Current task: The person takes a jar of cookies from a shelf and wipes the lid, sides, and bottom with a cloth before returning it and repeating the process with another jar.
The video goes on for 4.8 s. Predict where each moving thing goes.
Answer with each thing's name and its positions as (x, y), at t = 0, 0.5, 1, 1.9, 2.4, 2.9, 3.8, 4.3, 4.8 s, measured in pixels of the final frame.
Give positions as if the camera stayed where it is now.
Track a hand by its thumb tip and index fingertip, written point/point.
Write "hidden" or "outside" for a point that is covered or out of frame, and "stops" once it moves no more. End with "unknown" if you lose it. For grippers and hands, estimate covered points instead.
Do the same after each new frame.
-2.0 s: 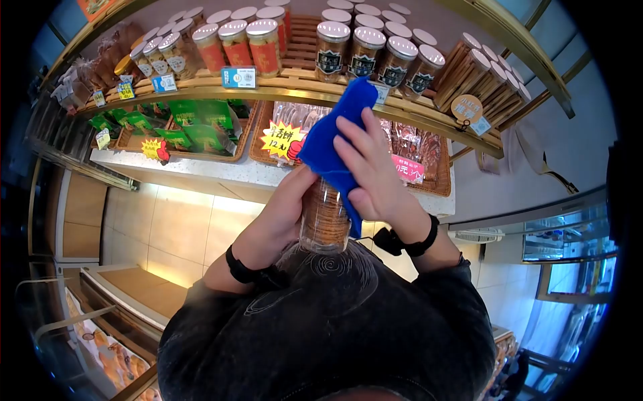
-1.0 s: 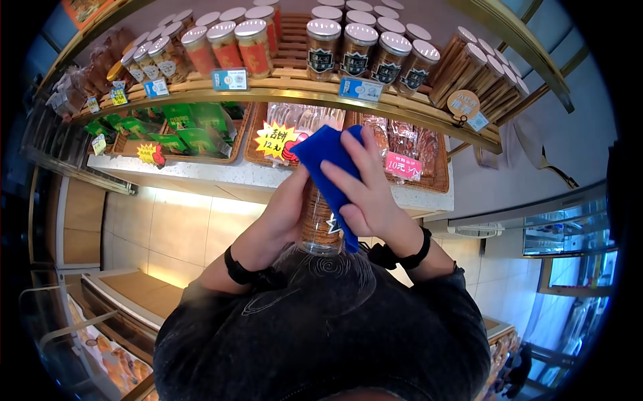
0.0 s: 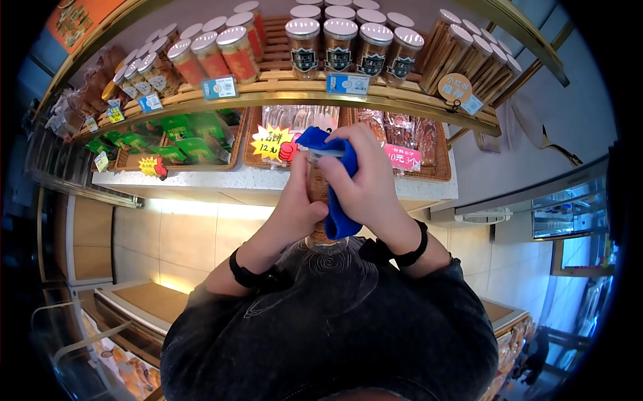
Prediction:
blue cleaning cloth: (337, 180) (335, 177) (334, 213) (378, 171) (390, 155) (463, 206) (442, 237) (442, 233) (468, 190)
clear cookie jar with silver lid: (320, 192) (324, 179) (309, 171) (354, 159) (429, 212) hidden hidden hidden (426, 230)
left hand: (325, 203)/(326, 147) (333, 177)/(323, 141) (325, 187)/(292, 133) (374, 188)/(333, 128) (423, 206)/(432, 184) (448, 230)/(446, 182) (421, 238)/(420, 213) (418, 238)/(420, 211) (428, 243)/(430, 199)
right hand: (328, 152)/(337, 140) (338, 152)/(341, 136) (339, 168)/(325, 144) (387, 151)/(360, 133) (407, 151)/(391, 155) (475, 233)/(472, 197) (427, 199)/(423, 199) (430, 190)/(429, 191) (489, 149)/(464, 142)

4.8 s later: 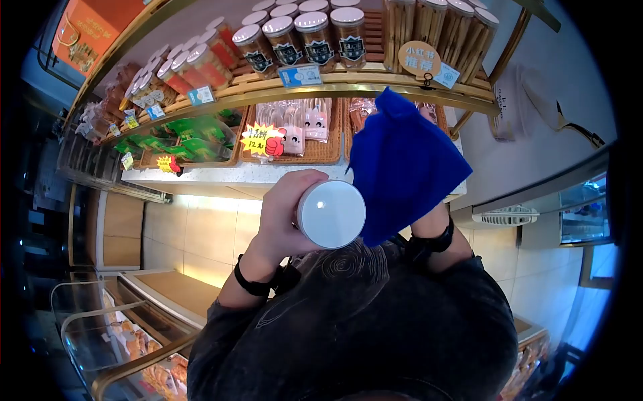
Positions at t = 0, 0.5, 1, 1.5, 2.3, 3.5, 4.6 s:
blue cleaning cloth: (402, 168) (339, 198) (336, 195) (344, 184) (343, 165) (340, 185) (254, 150)
clear cookie jar with silver lid: (328, 214) (329, 224) (314, 201) (319, 192) (294, 180) (297, 202) (171, 162)
left hand: (341, 231)/(323, 177) (347, 227)/(327, 181) (332, 210)/(312, 163) (330, 205)/(313, 159) (303, 207)/(300, 153) (296, 229)/(311, 172) (153, 187)/(201, 129)
right hand: (430, 113)/(386, 109) (375, 196)/(316, 162) (325, 196)/(320, 147) (341, 151)/(325, 135) (369, 139)/(350, 134) (338, 179)/(336, 170) (280, 159)/(280, 139)

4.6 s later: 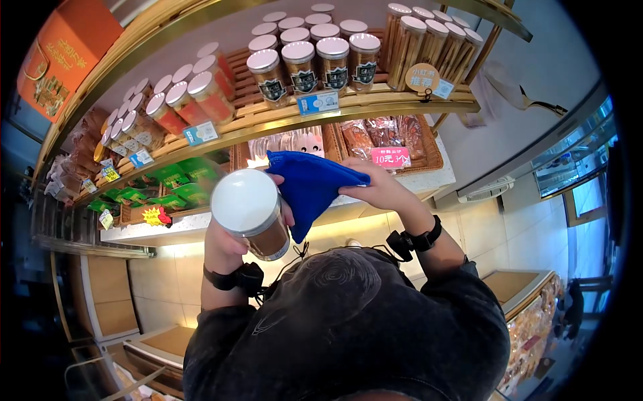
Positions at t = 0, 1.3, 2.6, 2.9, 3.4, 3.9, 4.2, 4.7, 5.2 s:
blue cleaning cloth: (309, 184) (272, 212) (191, 229) (190, 228) (195, 226) (206, 244) (193, 284) (192, 246) (281, 256)
clear cookie jar with silver lid: (253, 215) (285, 238) (207, 259) (199, 262) (207, 261) (220, 273) (196, 277) (223, 269) (222, 209)
left hand: (245, 252)/(274, 169) (299, 246)/(281, 203) (220, 269)/(194, 226) (215, 284)/(193, 229) (217, 295)/(206, 235) (231, 303)/(221, 237) (216, 318)/(218, 252) (241, 276)/(223, 238) (219, 222)/(212, 164)
right hand: (343, 189)/(336, 170) (298, 224)/(270, 204) (205, 237)/(180, 217) (195, 227)/(184, 218) (194, 225)/(192, 221) (225, 252)/(198, 236) (214, 314)/(175, 260) (192, 250)/(195, 230) (312, 195)/(259, 188)

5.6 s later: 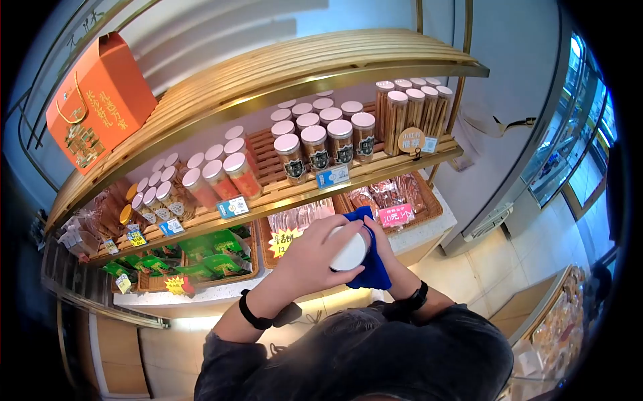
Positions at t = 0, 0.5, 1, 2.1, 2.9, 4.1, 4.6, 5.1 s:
blue cleaning cloth: (372, 259) (417, 195) (417, 197) (414, 218) (416, 216) (414, 216) (416, 214) (419, 175)
clear cookie jar with silver lid: (347, 249) (394, 126) (361, 101) hidden hidden hidden hidden hidden
left hand: (356, 267)/(360, 222) (395, 155)/(398, 123) (366, 112)/(350, 89) (342, 85)/(336, 74) (333, 83)/(326, 75) (321, 83)/(313, 79) (302, 81)/(296, 80) unknown
right hand: (366, 212)/(340, 222) (421, 168)/(414, 174) (416, 173)/(411, 180) (413, 198)/(409, 203) (417, 195)/(412, 201) (415, 194)/(410, 199) (417, 192)/(412, 195) (422, 147)/(410, 148)

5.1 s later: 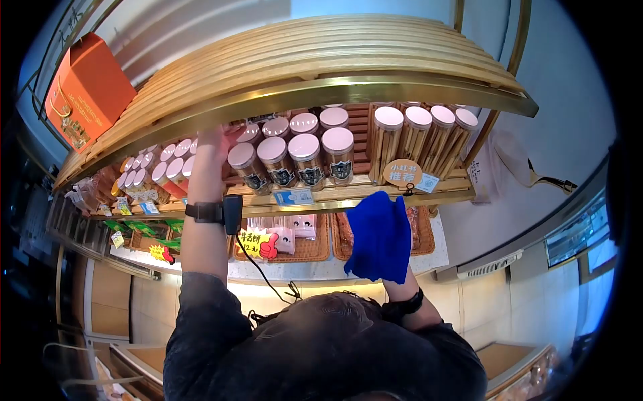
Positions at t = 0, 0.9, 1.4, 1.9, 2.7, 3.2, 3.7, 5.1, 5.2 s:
blue cleaning cloth: (379, 238) (301, 196) (310, 207) (280, 219) (207, 310) (190, 339) (189, 330) (162, 325) (161, 327)
clear cookie jar with silver lid: hidden (265, 235) (267, 240) (237, 253) (176, 310) (162, 329) (154, 318) (135, 319) (137, 320)
right hand: (399, 200)/(378, 200) (290, 239)/(296, 196) (305, 221)/(310, 191) (271, 246)/(274, 200) (188, 298)/(206, 293) (172, 317)/(181, 309) (171, 318)/(175, 307) (149, 310)/(154, 304) (146, 312)/(152, 306)

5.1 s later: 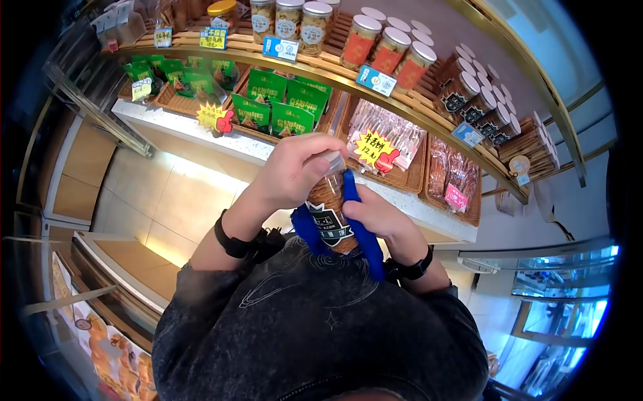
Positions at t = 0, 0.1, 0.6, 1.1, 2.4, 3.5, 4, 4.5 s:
blue cleaning cloth: (356, 223) (359, 225) (386, 209) (467, 198) (422, 257) (413, 257) (423, 225) (473, 222)
clear cookie jar with silver lid: (331, 206) (335, 209) (365, 190) (408, 198) (413, 256) (394, 246) (396, 189) (409, 226)
left hand: (329, 165)/(342, 146) (344, 182)/(348, 154) (352, 199)/(345, 156) (395, 224)/(372, 185) (402, 267)/(425, 243) (379, 272)/(389, 247) (373, 161)/(403, 159) (403, 176)/(431, 205)
right hand: (337, 192)/(318, 183) (336, 194)/(321, 185) (406, 171)/(385, 159) (453, 197)/(453, 183) (430, 224)/(418, 229) (419, 221)/(404, 223) (422, 221)/(440, 206) (497, 237)/(483, 200)

